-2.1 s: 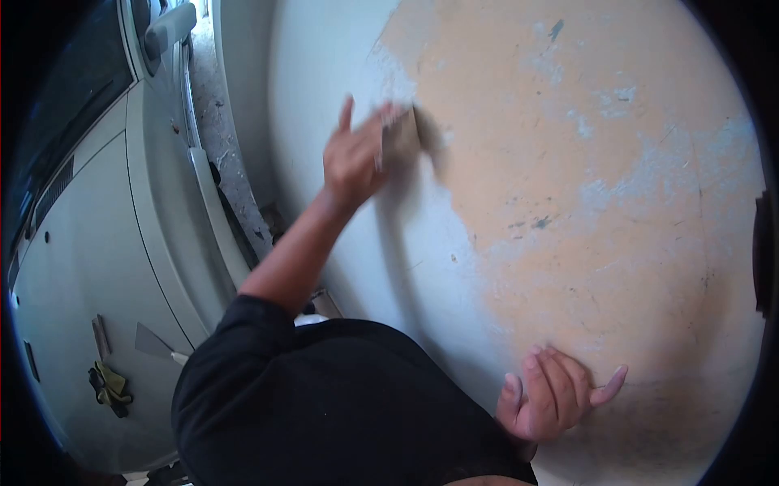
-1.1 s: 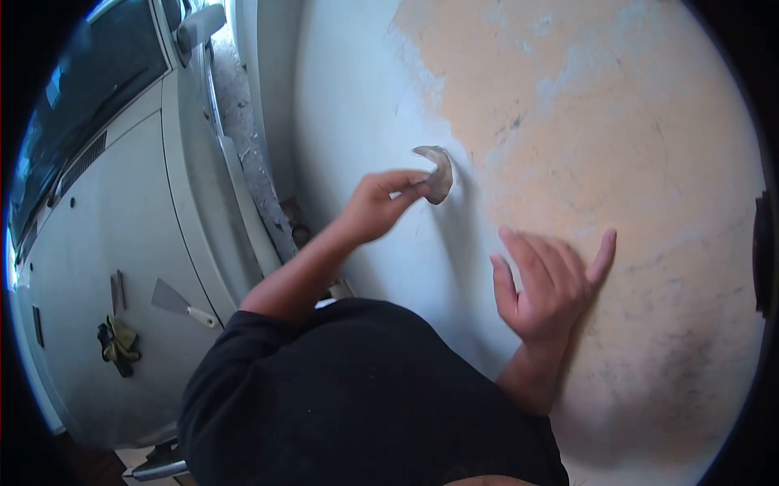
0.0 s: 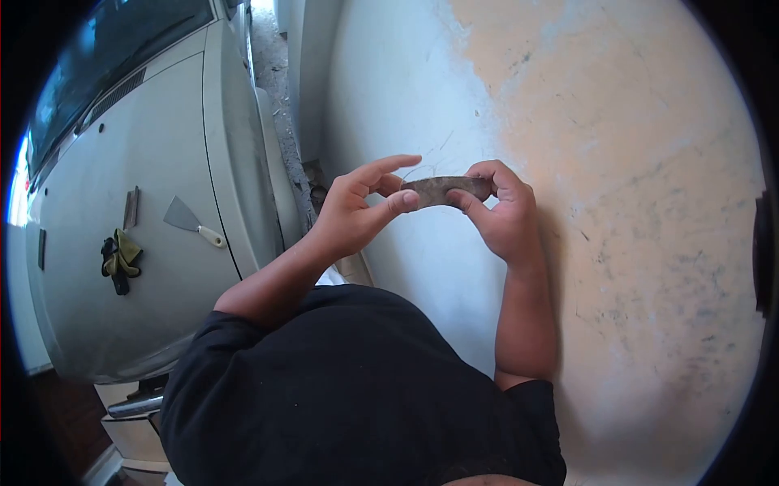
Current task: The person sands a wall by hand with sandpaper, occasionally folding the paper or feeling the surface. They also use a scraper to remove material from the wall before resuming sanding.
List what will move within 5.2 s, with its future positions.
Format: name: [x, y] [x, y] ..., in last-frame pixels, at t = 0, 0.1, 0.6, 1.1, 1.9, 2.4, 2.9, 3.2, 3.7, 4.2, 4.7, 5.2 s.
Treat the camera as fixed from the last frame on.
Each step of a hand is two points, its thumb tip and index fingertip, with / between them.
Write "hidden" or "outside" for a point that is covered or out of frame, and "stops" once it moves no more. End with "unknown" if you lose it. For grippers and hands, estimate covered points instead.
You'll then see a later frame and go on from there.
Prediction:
folded gray-brown sandpaper: [443, 191] [431, 193] [447, 179] [394, 132] [400, 61] outside outside outside outside outside outside outside
left hand: [415, 196]/[414, 171] [406, 187]/[407, 179] [408, 142]/[403, 151] [378, 86]/[362, 92] [377, 56]/[401, 60] outside outside [451, 26]/outside outside outside outside [405, 18]/outside
right hand: [453, 195]/[467, 181] [445, 195]/[458, 182] [454, 185]/[464, 179] [406, 145]/[416, 146] [405, 62]/[418, 66] outside outside outside outside outside outside [462, 0]/outside

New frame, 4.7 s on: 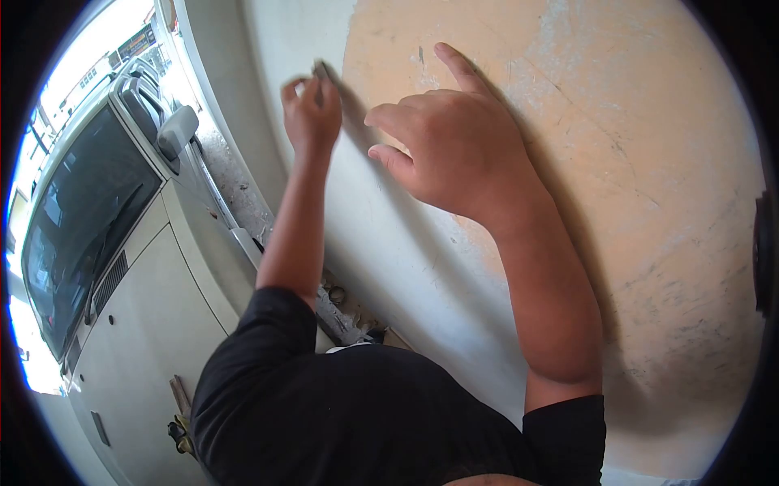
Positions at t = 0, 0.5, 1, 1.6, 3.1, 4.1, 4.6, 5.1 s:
folded gray-brown sandpaper: [321, 77] [337, 121] [333, 85] [337, 47] hidden hidden [384, 133] [400, 174]
left hand: [331, 84]/[323, 78] [336, 148]/[331, 101] [340, 100]/[336, 78] [340, 68]/[334, 50] [366, 197]/[365, 183] [416, 181]/[393, 143] [411, 163]/[392, 130] [414, 172]/[405, 137]
right hand: [387, 143]/[403, 139] [385, 155]/[386, 130] [383, 151]/[394, 138] [382, 163]/[384, 139] [367, 160]/[381, 146] [380, 139]/[381, 122] [378, 145]/[372, 120] [383, 149]/[379, 122]

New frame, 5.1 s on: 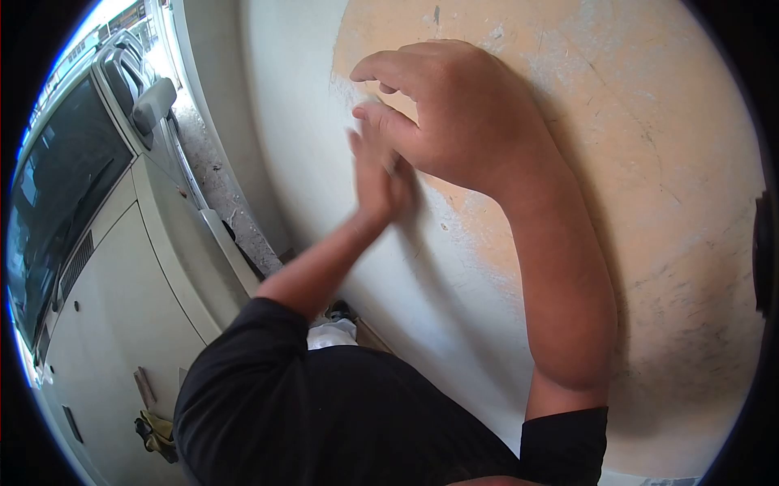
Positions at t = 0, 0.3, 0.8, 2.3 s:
folded gray-brown sandpaper: [387, 152] [394, 179] [406, 193] [382, 141]
left hand: [404, 151]/[397, 112] [399, 181]/[410, 149] [401, 192]/[416, 164] [385, 175]/[375, 131]

